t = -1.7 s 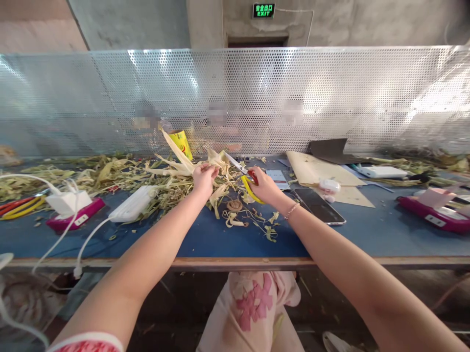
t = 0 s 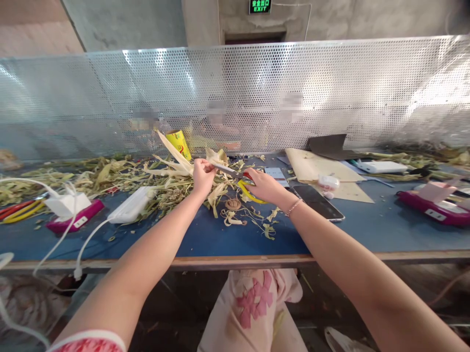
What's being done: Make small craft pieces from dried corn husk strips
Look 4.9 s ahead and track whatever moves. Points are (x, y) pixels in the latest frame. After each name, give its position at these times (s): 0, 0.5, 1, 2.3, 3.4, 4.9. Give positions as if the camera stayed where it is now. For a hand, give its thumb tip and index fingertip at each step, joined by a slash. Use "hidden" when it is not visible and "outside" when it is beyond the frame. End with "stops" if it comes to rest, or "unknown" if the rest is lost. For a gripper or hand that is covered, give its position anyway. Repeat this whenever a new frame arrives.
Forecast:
scissors with red and yellow handles: (242, 179) (241, 179) (243, 182) (251, 188) stops
small folded corn husk piece: (210, 167) (211, 167) (212, 168) (232, 178) (224, 181) (238, 174)
left hand: (218, 170)/(207, 163) (218, 169)/(208, 164) (220, 171)/(210, 165) (236, 177)/(232, 174) (225, 185)/(219, 187) (242, 175)/(242, 183)
right hand: (246, 185)/(243, 175) (246, 184)/(245, 176) (246, 189)/(247, 182) (237, 186)/(234, 170) (242, 179)/(241, 174) (250, 167)/(246, 165)

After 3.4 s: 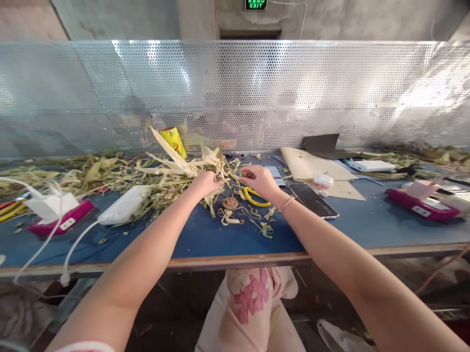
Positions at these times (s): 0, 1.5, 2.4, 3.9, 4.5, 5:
small folded corn husk piece: (221, 180) (235, 173) (233, 169) (235, 172) stops
left hand: (222, 184)/(216, 186) (240, 173)/(239, 182) (238, 171)/(233, 174) (240, 171)/(236, 176) (235, 172)/(232, 176) (239, 173)/(235, 178)
right hand: (239, 178)/(238, 173) (247, 166)/(243, 164) (244, 168)/(243, 168) (239, 175)/(238, 179) (239, 172)/(241, 169) (240, 175)/(238, 177)

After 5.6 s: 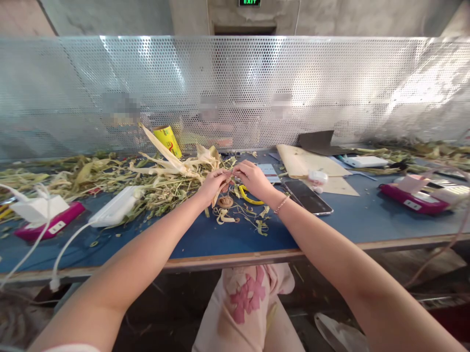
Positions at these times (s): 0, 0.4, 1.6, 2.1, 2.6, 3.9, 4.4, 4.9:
small folded corn husk piece: (231, 173) (230, 173) (229, 174) (217, 164) (218, 166) (214, 171) (218, 167) (227, 172)
small coil of brown twine: (226, 201) (226, 201) (226, 201) (226, 201) (226, 201) (228, 197) (240, 172) (239, 167)
left hand: (233, 174)/(231, 178) (232, 172)/(231, 177) (237, 180)/(236, 181) (218, 167)/(216, 172) (218, 169)/(217, 175) (218, 173)/(217, 179) (218, 170)/(219, 175) (231, 170)/(236, 169)
right hand: (237, 172)/(233, 176) (238, 173)/(234, 176) (234, 172)/(241, 184) (234, 175)/(236, 184) (238, 187)/(237, 190) (224, 201)/(222, 197) (240, 167)/(240, 174) (243, 160)/(237, 167)

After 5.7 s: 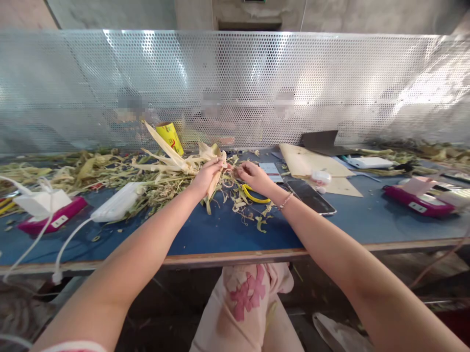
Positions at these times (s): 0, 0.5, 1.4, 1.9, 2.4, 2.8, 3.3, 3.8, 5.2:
small folded corn husk piece: (218, 172) (219, 172) (205, 153) (167, 144) (166, 144) (176, 142) (200, 160) (216, 175) (213, 175)
small coil of brown twine: (239, 173) (240, 178) (246, 175) (274, 161) (302, 158) (266, 166) (232, 196) stops
left hand: (225, 163)/(228, 165) (225, 160)/(228, 164) (206, 146)/(206, 139) (162, 138)/(167, 141) (158, 139)/(161, 140) (172, 140)/(174, 142) (202, 149)/(206, 150) (223, 161)/(226, 160) (219, 162)/(222, 162)
right hand: (238, 171)/(243, 174) (236, 176)/(241, 174) (248, 175)/(239, 176) (273, 155)/(273, 159) (309, 155)/(309, 157) (267, 158)/(265, 161) (228, 188)/(227, 194) (222, 184)/(222, 188) (248, 166)/(245, 168)

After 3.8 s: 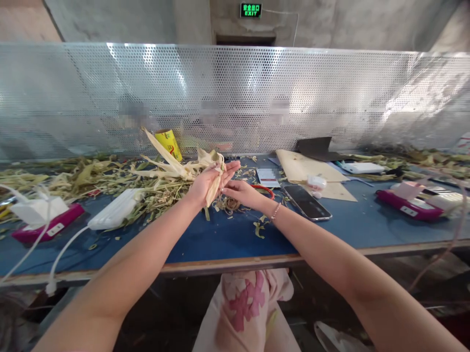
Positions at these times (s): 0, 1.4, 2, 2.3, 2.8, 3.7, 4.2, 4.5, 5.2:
small folded corn husk piece: (215, 182) (212, 181) (215, 172) (223, 173) (228, 175) (237, 182) (237, 178) (232, 174) (221, 173)
left hand: (222, 168)/(224, 167) (218, 169)/(221, 169) (223, 170)/(221, 175) (225, 173)/(224, 179) (229, 177)/(228, 178) (237, 185)/(238, 186) (234, 181)/(236, 181) (231, 177)/(231, 174) (226, 172)/(223, 173)
right hand: (221, 190)/(221, 194) (246, 172)/(244, 174) (248, 167)/(249, 167) (237, 177)/(235, 177) (234, 179)/(230, 180) (237, 177)/(237, 180) (237, 176)/(238, 176) (236, 179)/(235, 179) (241, 183)/(235, 184)

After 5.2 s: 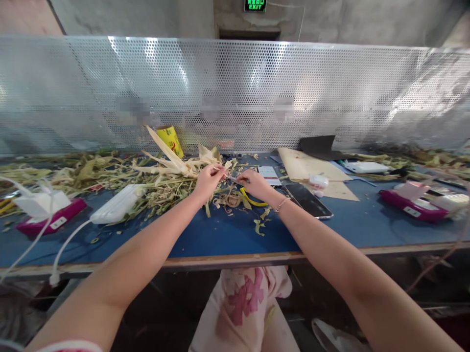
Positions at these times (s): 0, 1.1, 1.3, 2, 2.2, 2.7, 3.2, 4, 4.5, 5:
small folded corn husk piece: (222, 170) (226, 172) (226, 172) (227, 172) (227, 172) (227, 173) (228, 174) (230, 172) stops
right hand: (241, 181)/(236, 182) (236, 197)/(228, 194) (234, 197)/(229, 198) (240, 180)/(238, 181) (240, 179)/(237, 180) (236, 178)/(234, 178) (235, 178)/(233, 178) (240, 175)/(240, 177) (242, 170)/(241, 171) (240, 171)/(239, 170)

